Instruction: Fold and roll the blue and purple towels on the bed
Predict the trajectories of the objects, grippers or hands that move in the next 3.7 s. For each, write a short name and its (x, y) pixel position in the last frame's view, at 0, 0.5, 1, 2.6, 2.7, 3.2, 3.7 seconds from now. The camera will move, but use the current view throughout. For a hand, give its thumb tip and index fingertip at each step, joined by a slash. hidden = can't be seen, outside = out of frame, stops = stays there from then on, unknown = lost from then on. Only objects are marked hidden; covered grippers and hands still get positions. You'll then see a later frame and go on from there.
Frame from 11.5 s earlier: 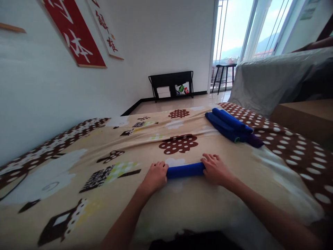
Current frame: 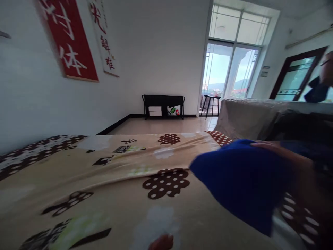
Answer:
blue towel with white tag: hidden (41, 246) outside (131, 167) (173, 183) (173, 190) (176, 172)
blue towel: hidden outside (37, 224) stops

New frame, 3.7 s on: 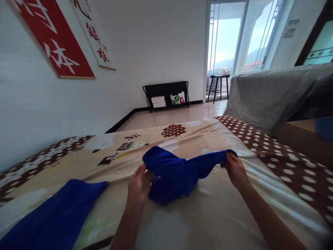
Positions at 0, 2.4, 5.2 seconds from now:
blue towel with white tag: (177, 174) outside hidden
left hand: (147, 165)/(148, 166) (182, 229)/(179, 206) unknown
right hand: (226, 153)/(223, 158) (245, 224)/(239, 204) unknown

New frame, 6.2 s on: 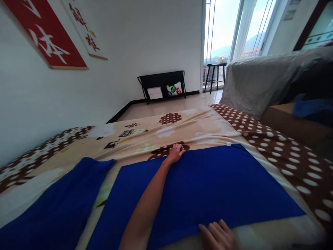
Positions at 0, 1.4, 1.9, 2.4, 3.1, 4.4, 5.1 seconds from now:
blue towel with white tag: (193, 192) (179, 165) (184, 192) (185, 197) (187, 189) (186, 185) (187, 186)
left hand: (186, 150)/(185, 148) (138, 191)/(135, 189) (141, 245)/(138, 239) (129, 224)/(131, 229) (159, 155)/(157, 156) (157, 153)/(157, 155) (159, 157)/(158, 157)
right hand: (206, 234)/(191, 227) (222, 172)/(222, 170) (241, 223)/(239, 214) (245, 208)/(241, 205) (195, 150)/(198, 148) (202, 146)/(202, 146) (201, 145)/(203, 147)

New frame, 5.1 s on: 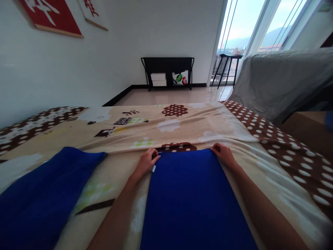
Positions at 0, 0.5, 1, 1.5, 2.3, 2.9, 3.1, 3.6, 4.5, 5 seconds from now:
blue towel with white tag: (191, 197) (191, 197) (194, 217) (194, 217) (194, 217) (194, 217) (194, 217) (194, 206) (193, 208) (193, 208)
left hand: (160, 156)/(158, 156) (158, 154)/(159, 150) (175, 210)/(177, 190) outside/(168, 236) (173, 170)/(169, 158) outside outside outside outside unknown
right hand: (211, 148)/(213, 150) (212, 146)/(213, 145) (226, 219)/(222, 196) outside/(233, 222) (206, 165)/(205, 151) outside outside outside outside outside

